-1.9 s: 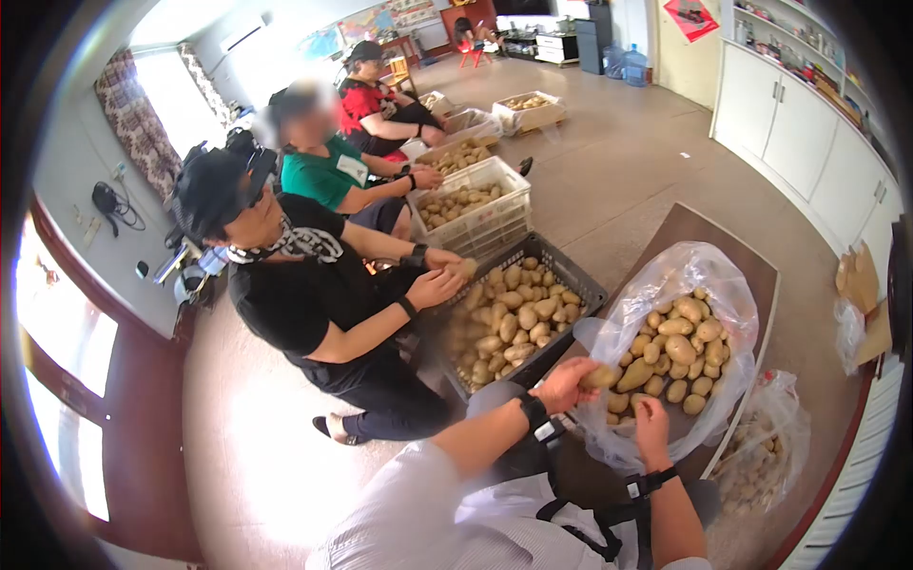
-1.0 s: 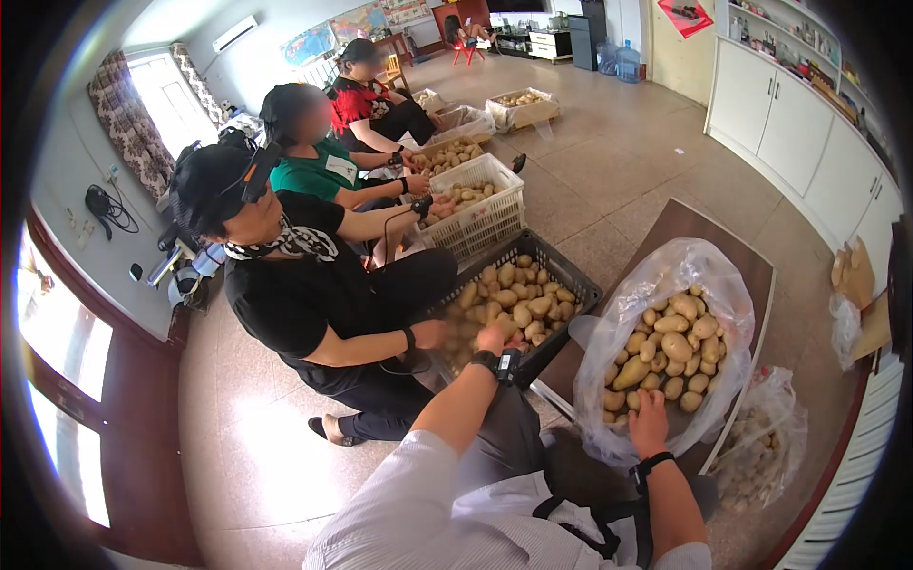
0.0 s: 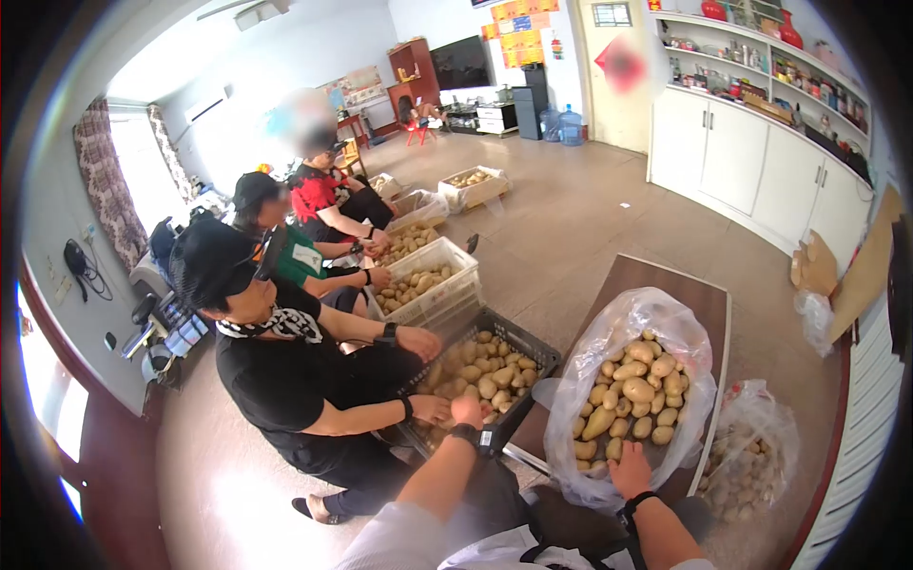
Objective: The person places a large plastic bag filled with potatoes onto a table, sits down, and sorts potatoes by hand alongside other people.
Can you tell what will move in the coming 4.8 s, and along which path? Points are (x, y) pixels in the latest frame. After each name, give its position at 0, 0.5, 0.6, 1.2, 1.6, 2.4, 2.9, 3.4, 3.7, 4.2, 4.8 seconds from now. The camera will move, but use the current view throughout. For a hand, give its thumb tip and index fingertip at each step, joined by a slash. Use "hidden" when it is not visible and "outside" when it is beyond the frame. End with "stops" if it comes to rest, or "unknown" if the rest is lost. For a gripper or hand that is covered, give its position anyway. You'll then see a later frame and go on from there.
small potato: (615, 449) (615, 448) (619, 448) (577, 426) (538, 419) (500, 387) hidden hidden hidden hidden hidden
small potato: hidden hidden hidden hidden hidden hidden (583, 464) (596, 466) (598, 466) (601, 459) (602, 427)
left hand: (472, 390)/(478, 389) (484, 390)/(487, 391) (486, 389)/(488, 391) (521, 388)/(526, 391) (535, 396)/(545, 400) (492, 366)/(499, 370) (476, 399)/(472, 395) (465, 407)/(457, 405) (472, 383)/(467, 384) (503, 377)/(502, 378) (548, 391)/(548, 397)
right hand: (612, 460)/(626, 443) (616, 457)/(626, 446) (617, 458)/(630, 444) (570, 432)/(587, 418) (545, 436)/(560, 418) (605, 458)/(611, 445) (593, 462)/(600, 448) (593, 471)/(605, 457) (597, 471)/(605, 456) (597, 460)/(608, 450) (600, 420)/(603, 424)

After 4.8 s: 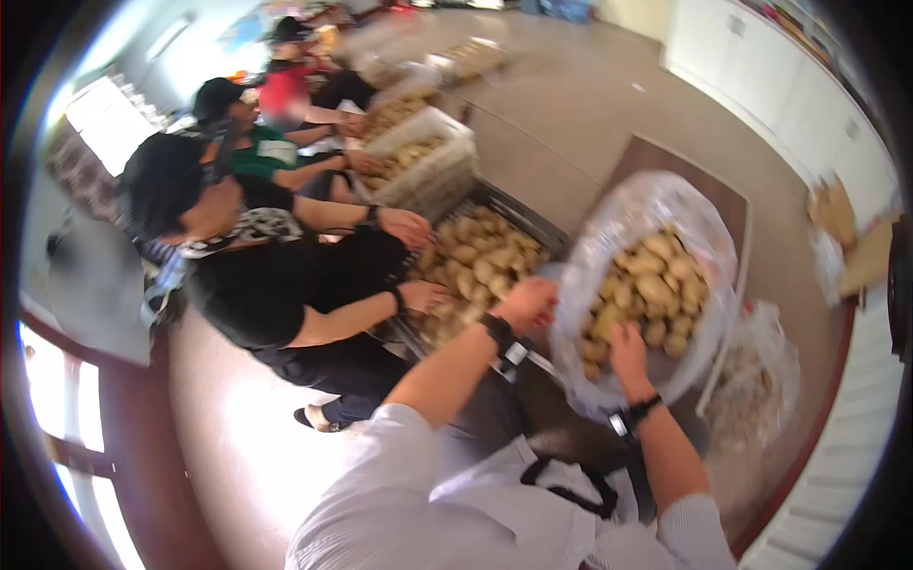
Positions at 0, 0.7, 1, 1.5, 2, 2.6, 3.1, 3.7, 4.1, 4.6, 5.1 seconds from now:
small potato: (613, 331) (531, 292) (481, 298) hidden hidden hidden hidden hidden hidden hidden hidden
oval potato: (595, 351) (595, 351) (589, 349) (603, 356) (609, 354) (583, 321) (543, 293) hidden hidden hidden hidden
small potato: (592, 370) (592, 370) (592, 370) (592, 370) (592, 370) (592, 370) (592, 370) (592, 361) (616, 343) (578, 325) (543, 299)
left hand: (554, 283)/(554, 288) (536, 277)/(538, 278) (489, 274)/(490, 268) (468, 295)/(460, 291) (497, 275)/(492, 274) (587, 332)/(582, 307) (553, 297)/(544, 288) (473, 284)/(467, 288) (449, 299)/(445, 294) (563, 288)/(561, 296) (546, 283)/(547, 289)
right hand: (612, 323)/(614, 327) (609, 349)/(617, 333) (591, 357)/(600, 337) (607, 362)/(613, 344) (609, 362)/(614, 341) (595, 320)/(586, 320) (593, 355)/(594, 347) (592, 366)/(599, 348) (617, 339)/(615, 340) (585, 320)/(582, 324) (634, 327)/(649, 318)

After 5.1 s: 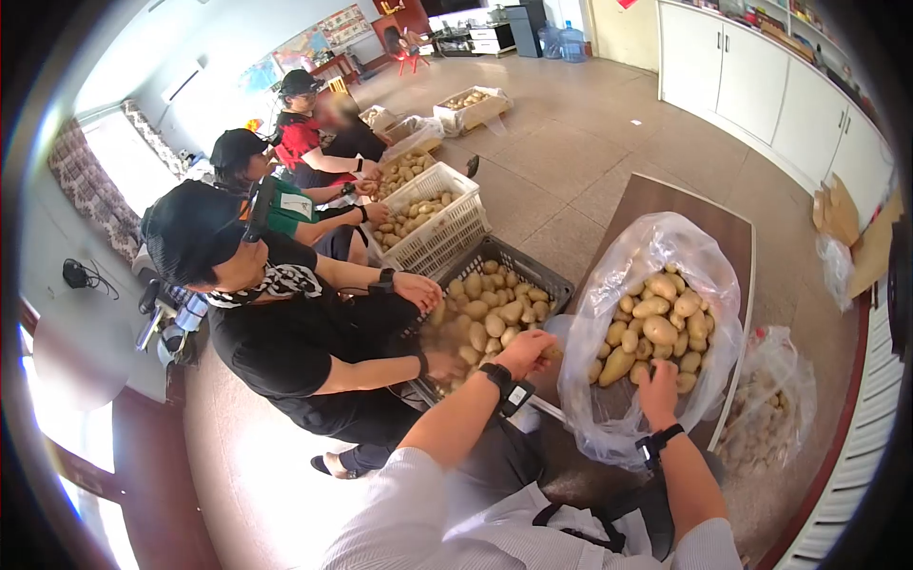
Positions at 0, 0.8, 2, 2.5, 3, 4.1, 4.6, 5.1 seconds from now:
round potato: (660, 369) (651, 383) (571, 361) (505, 339) hidden hidden hidden hidden
round potato: (685, 382) (685, 382) (685, 382) (681, 380) (650, 386) (589, 356) (537, 331) (500, 328)
left hand: (553, 333)/(555, 339) (487, 344)/(485, 345) (575, 344)/(581, 347) (503, 326)/(506, 325) (491, 351)/(483, 342) (601, 363)/(599, 357) (548, 321)/(546, 325) (510, 318)/(508, 323)
right hand: (640, 368)/(655, 358) (640, 392)/(652, 371) (612, 364)/(619, 356) (670, 385)/(685, 367) (649, 394)/(655, 382) (611, 358)/(607, 368) (685, 369)/(704, 358) (709, 358)/(718, 347)

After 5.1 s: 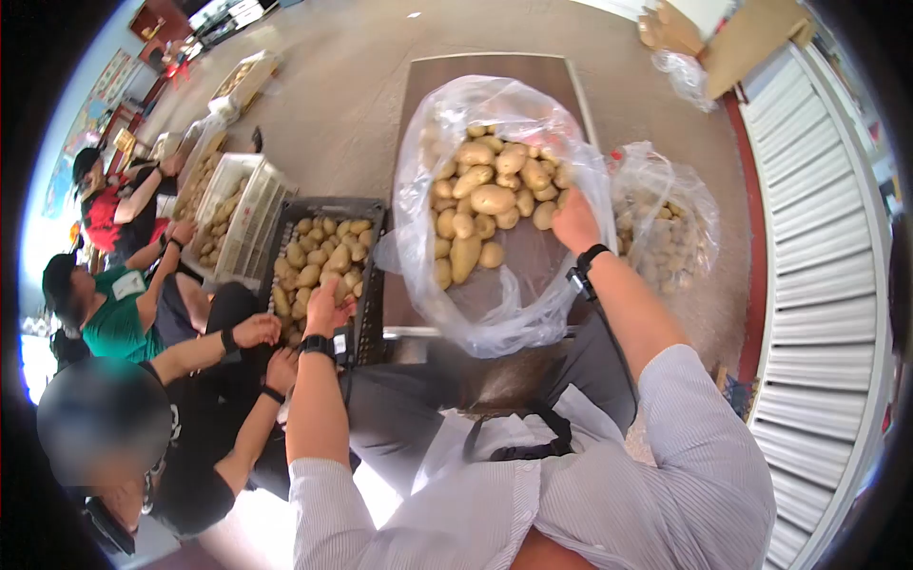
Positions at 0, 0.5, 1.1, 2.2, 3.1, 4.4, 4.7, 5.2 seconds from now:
oval potato: (545, 215) (545, 215) (529, 253) (473, 277) (356, 283) hidden hidden hidden
round potato: (491, 255) (491, 255) (491, 255) (491, 255) (485, 261) (443, 269) (409, 281) (355, 291)
left hand: (334, 272)/(338, 275) (324, 287)/(325, 289) (322, 321)/(318, 319) (403, 275)/(401, 267) (349, 273)/(351, 277) (386, 262)/(392, 263) (398, 267)/(406, 265) (349, 272)/(352, 277)
right hand: (564, 205)/(570, 190) (546, 219)/(556, 201) (522, 266)/(535, 233) (468, 267)/(471, 269) (482, 278)/(480, 250) (429, 263)/(435, 270) (422, 269)/(424, 273) (514, 277)/(516, 250)

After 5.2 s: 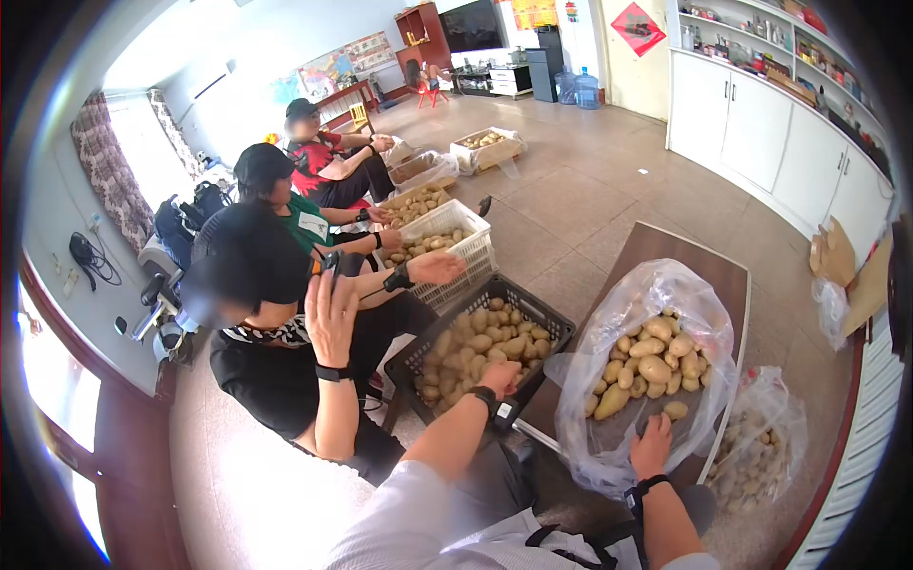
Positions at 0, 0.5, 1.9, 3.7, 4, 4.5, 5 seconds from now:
oblong potato: (653, 426) (654, 424) (570, 379) hidden hidden hidden hidden
oval potato: (675, 409) (675, 409) (675, 409) (654, 426) (645, 426) (590, 408) (561, 374)
left hand: (525, 361)/(522, 366) (489, 378)/(487, 374) (578, 376)/(574, 377) (485, 352)/(485, 353) (527, 355)/(524, 354) (585, 404)/(584, 387) (573, 369)/(568, 375)
right hand: (640, 434)/(654, 415) (642, 432)/(653, 416) (622, 388)/(620, 400) (650, 425)/(659, 416) (642, 419)/(647, 417) (598, 400)/(588, 402) (607, 386)/(619, 366)

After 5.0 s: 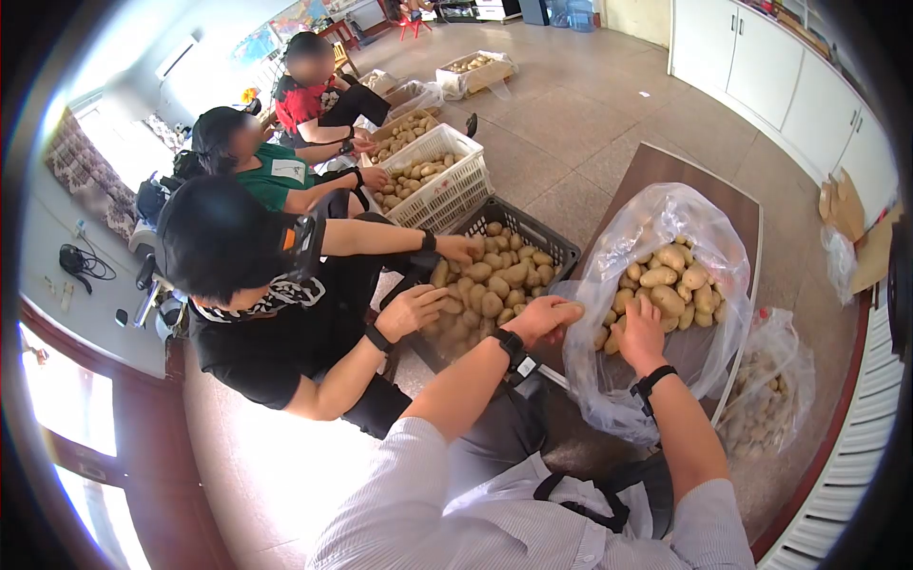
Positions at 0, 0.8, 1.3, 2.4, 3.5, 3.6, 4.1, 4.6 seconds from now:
small potato: hidden (639, 336) (628, 344) (600, 339) hidden hidden hidden hidden
large potato: (666, 301) (666, 301) (666, 301) (666, 301) (645, 331) (646, 331) (626, 337) (586, 365)
left hand: (581, 305)/(575, 311) (504, 287)/(504, 294) (477, 297)/(480, 298) (557, 300)/(555, 301) (499, 300)/(498, 301) (496, 309)/(493, 305) (475, 292)/(469, 297) (596, 328)/(593, 325)
right hand: (618, 322)/(631, 300) (631, 360)/(631, 347) (628, 357)/(626, 347) (603, 330)/(604, 327) (648, 338)/(652, 313) (645, 341)/(652, 315) (630, 335)/(643, 318) (611, 328)/(594, 346)

